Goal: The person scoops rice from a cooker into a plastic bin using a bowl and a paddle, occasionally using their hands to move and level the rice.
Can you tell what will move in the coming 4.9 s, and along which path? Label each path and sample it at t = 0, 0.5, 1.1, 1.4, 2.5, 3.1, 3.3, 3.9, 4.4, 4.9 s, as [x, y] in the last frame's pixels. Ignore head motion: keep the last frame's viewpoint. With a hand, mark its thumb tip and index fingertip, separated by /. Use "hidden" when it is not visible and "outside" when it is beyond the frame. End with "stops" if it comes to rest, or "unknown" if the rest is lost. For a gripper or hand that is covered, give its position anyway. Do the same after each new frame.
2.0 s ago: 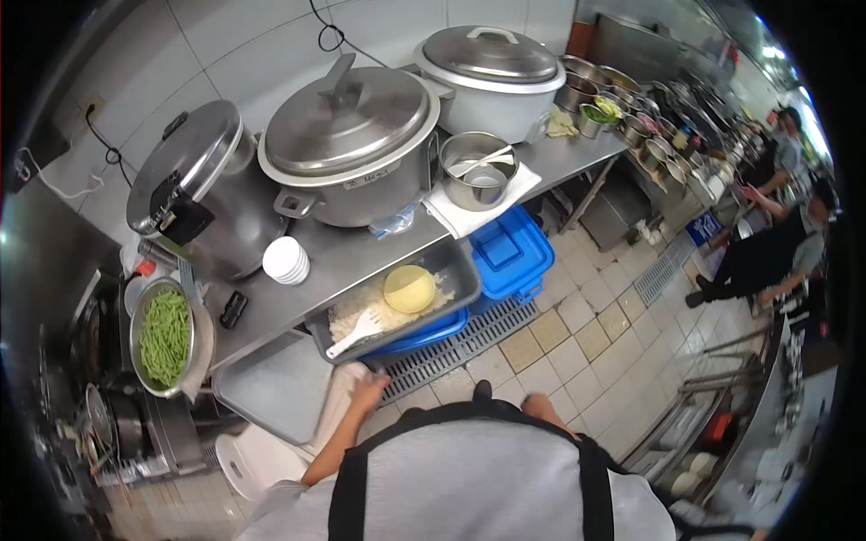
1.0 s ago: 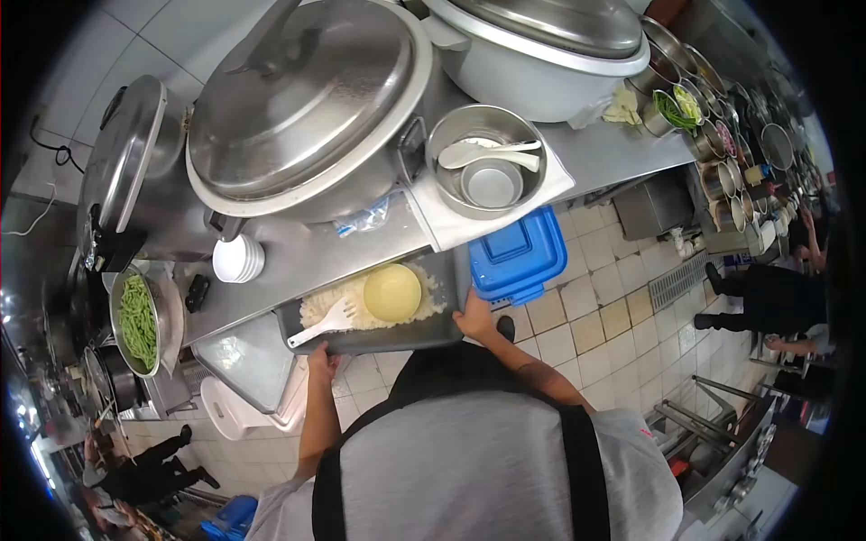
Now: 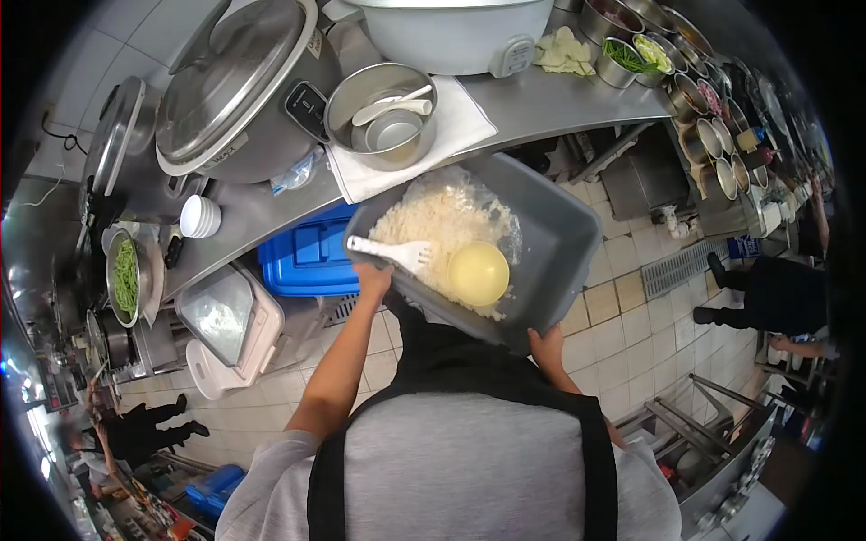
gray plastic rice bin: [474, 252] [487, 235] [453, 213] stops
yellow plastic bowl: [478, 273] [466, 240] [429, 217] [429, 217] [429, 217] [429, 217] [429, 217] [429, 217] [444, 223] [490, 226]
white slotted rice paddle: [394, 252] [417, 205] hidden hidden hidden hidden hidden hidden hidden hidden
clear plastic bag: [471, 203] [489, 181] [481, 178] [480, 191] [432, 232] [280, 257] [246, 227] [277, 192] [270, 204] [273, 193]
left hand: [392, 266]/[370, 267] [425, 264]/[384, 235] [367, 328]/[358, 321] [340, 396]/[333, 391] [410, 289]/[390, 242] [284, 255]/[287, 249] [239, 242]/[236, 243] [265, 197]/[261, 190] [250, 190]/[239, 193] [256, 190]/[246, 188]
right hand: [531, 331]/[546, 318] [482, 319]/[488, 312] [472, 205]/[482, 178] [470, 218]/[473, 215] [450, 231]/[455, 223] [290, 272]/[267, 249] [259, 273]/[232, 258] [403, 268]/[398, 250] [448, 250]/[451, 232] [498, 245]/[504, 234]

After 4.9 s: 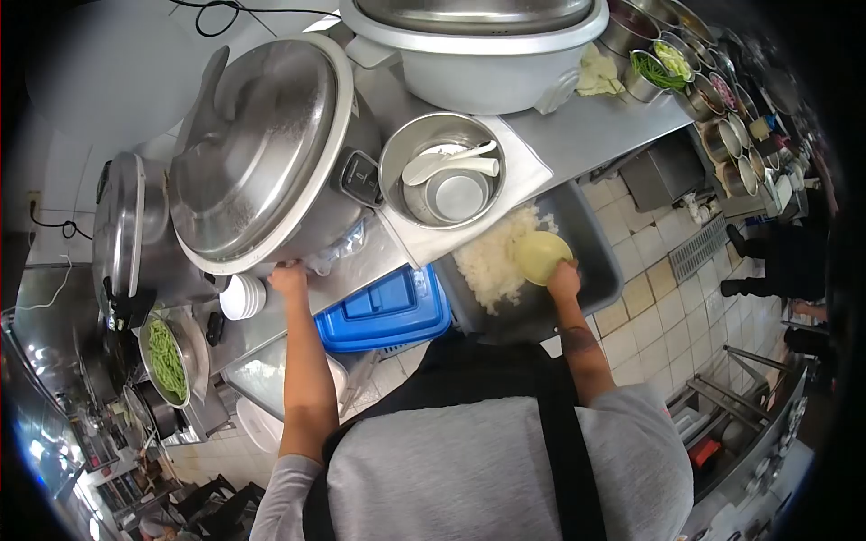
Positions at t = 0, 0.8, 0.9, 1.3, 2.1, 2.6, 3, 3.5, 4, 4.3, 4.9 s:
clear plastic bag: [319, 260] [303, 267] stops
steel cooker lid with long gray handle: [254, 146] [254, 146] [254, 146] [254, 146] [218, 146] [211, 146] [233, 159] stops
hinged steel rice warmer lid with black latch: [119, 226] [119, 226] [119, 226] [119, 226] [119, 226] [119, 226] [119, 226] [113, 248] [95, 247] [81, 254] [101, 282]
small black plastic device: [215, 327] [215, 327] [215, 327] [215, 327] [215, 327] [215, 327] [215, 327] [215, 327] [215, 327] [215, 327] [228, 347]
left hand: [300, 260]/[288, 258] [428, 252]/[406, 228] [420, 238]/[394, 214] [407, 306]/[390, 281] [396, 425]/[399, 429] [385, 403]/[389, 402] [381, 422]/[381, 423] [392, 420]/[395, 419] [342, 424]/[345, 425] [272, 397]/[269, 397] [233, 363]/[218, 354]
right hand: [555, 277]/[558, 265] [465, 209]/[481, 191] [460, 207]/[479, 190] [422, 257]/[430, 253] [155, 148]/[167, 130] [150, 143]/[164, 125] [187, 160]/[192, 146] [121, 329]/[99, 319] [89, 318]/[76, 316] [70, 312]/[62, 306] [127, 328]/[100, 322]

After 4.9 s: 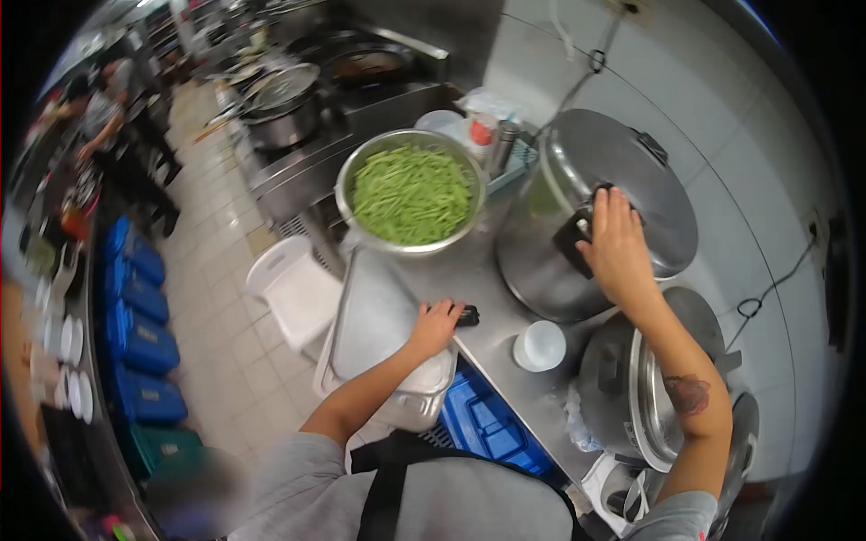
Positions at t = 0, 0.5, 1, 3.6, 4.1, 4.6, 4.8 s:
small black plastic device: [464, 315] [320, 493] [230, 488] hidden hidden hidden hidden
left hand: [450, 328]/[459, 306] [330, 502]/[314, 493] [226, 492]/[225, 486] unknown
right hand: [583, 245]/[605, 195] [566, 231]/[606, 186] [293, 455]/[274, 422] [218, 518]/[229, 515] outside outside outside

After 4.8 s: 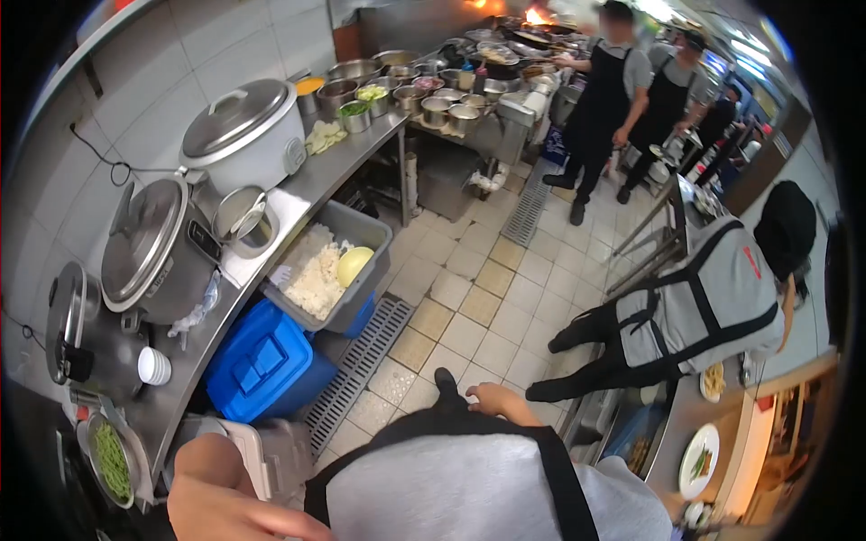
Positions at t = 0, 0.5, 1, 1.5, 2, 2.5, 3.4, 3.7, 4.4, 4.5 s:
steel cooker lid with white handle: [235, 118] [235, 118] [235, 118] [230, 122] [178, 90] [144, 124] [147, 147] [137, 151] hidden hidden

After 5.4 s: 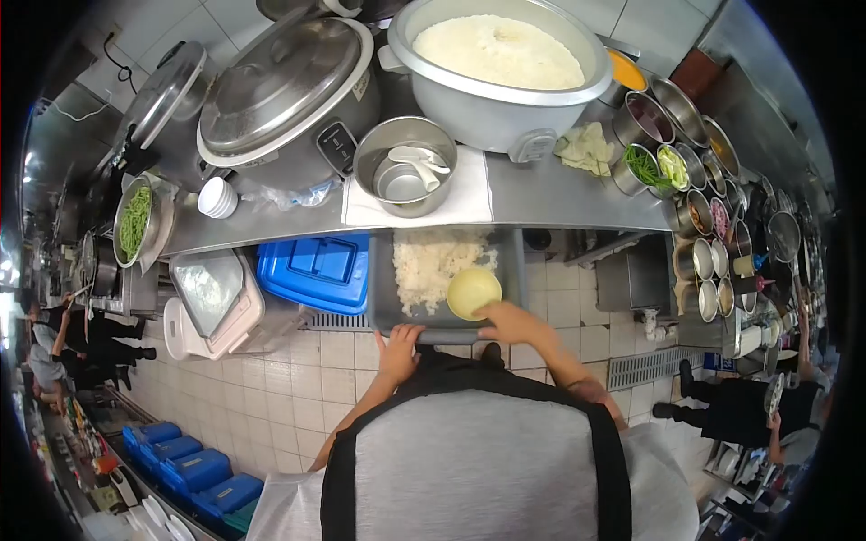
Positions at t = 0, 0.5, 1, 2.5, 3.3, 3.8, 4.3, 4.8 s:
left hand: [418, 358]/[422, 329] [430, 360]/[417, 336] [426, 355]/[420, 332] [419, 439]/[414, 440] [251, 395]/[244, 385] [151, 291]/[150, 287] [180, 257]/[181, 257] [182, 195]/[183, 194]
right hand: [481, 335]/[475, 315] [503, 322]/[492, 299] [503, 339]/[494, 328] [495, 336]/[495, 327] [357, 367]/[365, 348] [387, 237]/[395, 240] [399, 209]/[410, 211] [401, 211]/[412, 213]

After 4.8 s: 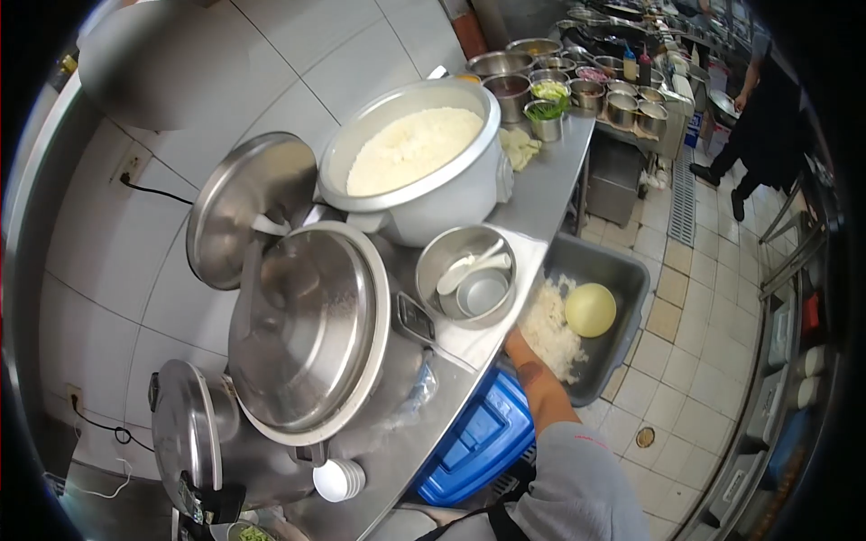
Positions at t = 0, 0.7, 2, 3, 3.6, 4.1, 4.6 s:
yellow plastic bowl: [590, 310] [590, 310] [590, 310] [590, 310] [585, 310] [472, 407] [458, 382]
white slotted rice paddle: hidden [537, 316] [696, 425] [753, 287] [683, 196] [617, 156] [601, 131]
left hand: [308, 499]/[307, 497] [338, 464]/[334, 464] [497, 468]/[494, 467] [596, 354]/[587, 349] [584, 330]/[575, 333] [504, 409]/[500, 423] [470, 387]/[459, 414]
right hand: [482, 329]/[488, 322] [501, 334]/[504, 325] [702, 398]/[693, 400] [739, 293]/[736, 294] [678, 194]/[670, 197] [591, 157]/[588, 167] [564, 120]/[560, 129]

